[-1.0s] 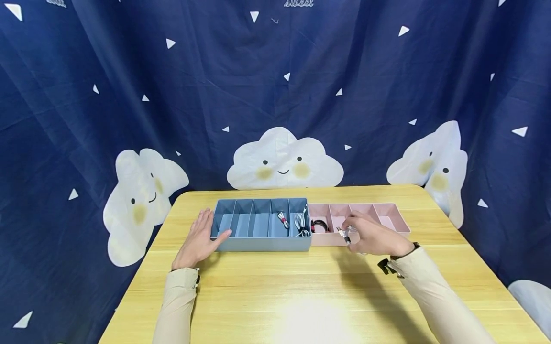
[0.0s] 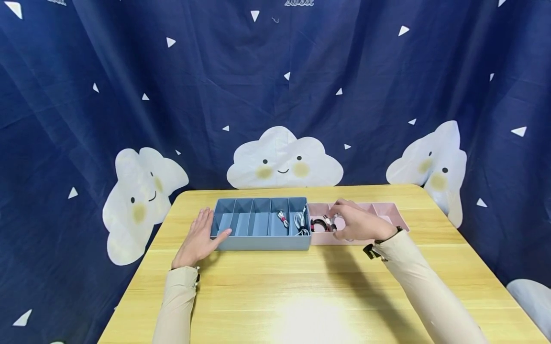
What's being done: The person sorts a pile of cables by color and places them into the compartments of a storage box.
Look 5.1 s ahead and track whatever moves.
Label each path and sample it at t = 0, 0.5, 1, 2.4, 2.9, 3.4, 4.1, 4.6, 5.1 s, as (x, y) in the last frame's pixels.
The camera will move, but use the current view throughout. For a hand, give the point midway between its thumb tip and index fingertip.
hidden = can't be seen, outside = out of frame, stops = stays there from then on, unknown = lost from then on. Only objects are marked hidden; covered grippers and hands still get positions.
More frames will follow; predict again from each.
small coiled white cable: (334, 226) (327, 221) (317, 218) (294, 209) (286, 209) (276, 209) (266, 212) (263, 213) (260, 213)
right hand: (333, 231) (324, 224) (316, 219) (291, 213) (282, 212) (273, 212) (262, 214) (259, 214) (256, 215)

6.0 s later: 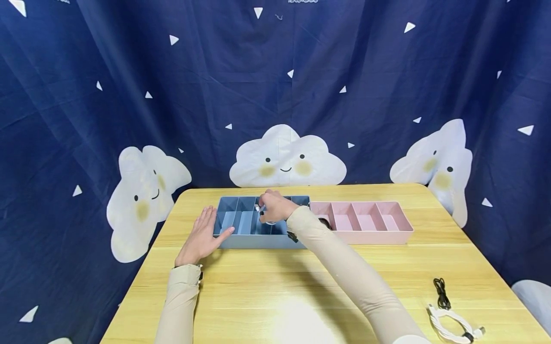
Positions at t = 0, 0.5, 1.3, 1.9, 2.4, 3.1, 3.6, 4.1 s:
small coiled white cable: (262, 212) (262, 213) (261, 213) (260, 228) stops
right hand: (258, 215) (258, 215) (257, 215) (257, 212) (260, 210) (272, 208) (282, 210) (297, 212)

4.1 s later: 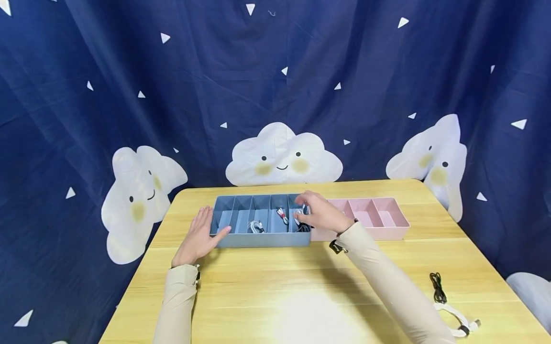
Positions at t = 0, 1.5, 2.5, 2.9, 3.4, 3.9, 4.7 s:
right hand: (293, 210) (360, 220) (395, 239) (406, 249) (419, 262) (425, 275) (433, 286)

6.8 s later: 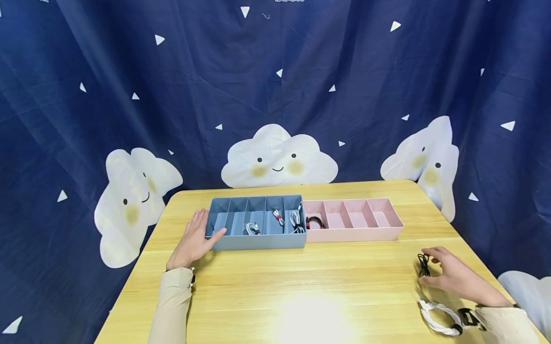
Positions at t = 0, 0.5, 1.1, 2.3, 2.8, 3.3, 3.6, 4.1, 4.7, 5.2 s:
bundled black cable: (424, 266) (421, 260) (413, 252) (396, 235) (390, 230) (384, 227) (380, 225) (374, 222) (368, 220) (363, 218)
right hand: (422, 267) (418, 262) (410, 253) (393, 236) (385, 230) (381, 227) (377, 225) (371, 224) (364, 220) (356, 221)

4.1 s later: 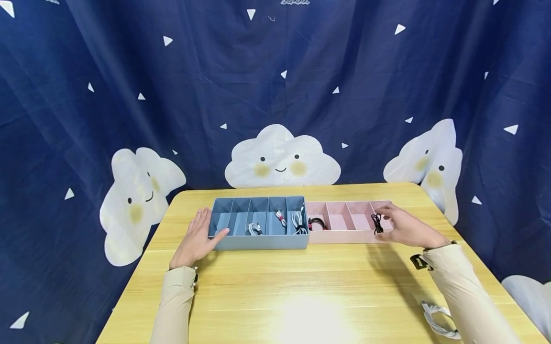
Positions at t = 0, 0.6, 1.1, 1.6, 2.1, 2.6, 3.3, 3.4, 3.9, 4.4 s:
bundled black cable: (377, 224) (370, 222) (366, 219) (360, 218) (354, 216) (350, 215) (347, 215) (346, 215) (343, 215) (341, 216)
right hand: (373, 226) (367, 221) (359, 222) (356, 219) (351, 217) (347, 217) (343, 216) (342, 217) stops

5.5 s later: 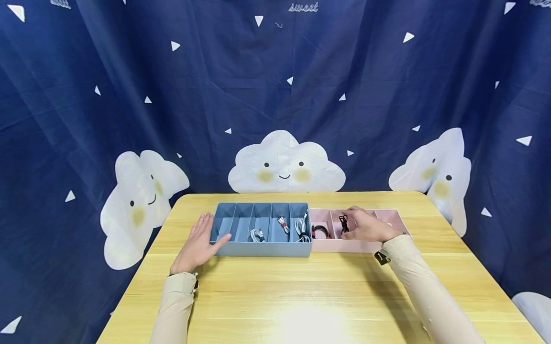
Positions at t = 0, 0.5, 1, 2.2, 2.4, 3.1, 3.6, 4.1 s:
right hand: (339, 225) (340, 225) (339, 225) (339, 225) (340, 225) (344, 224) (348, 225) (355, 226)

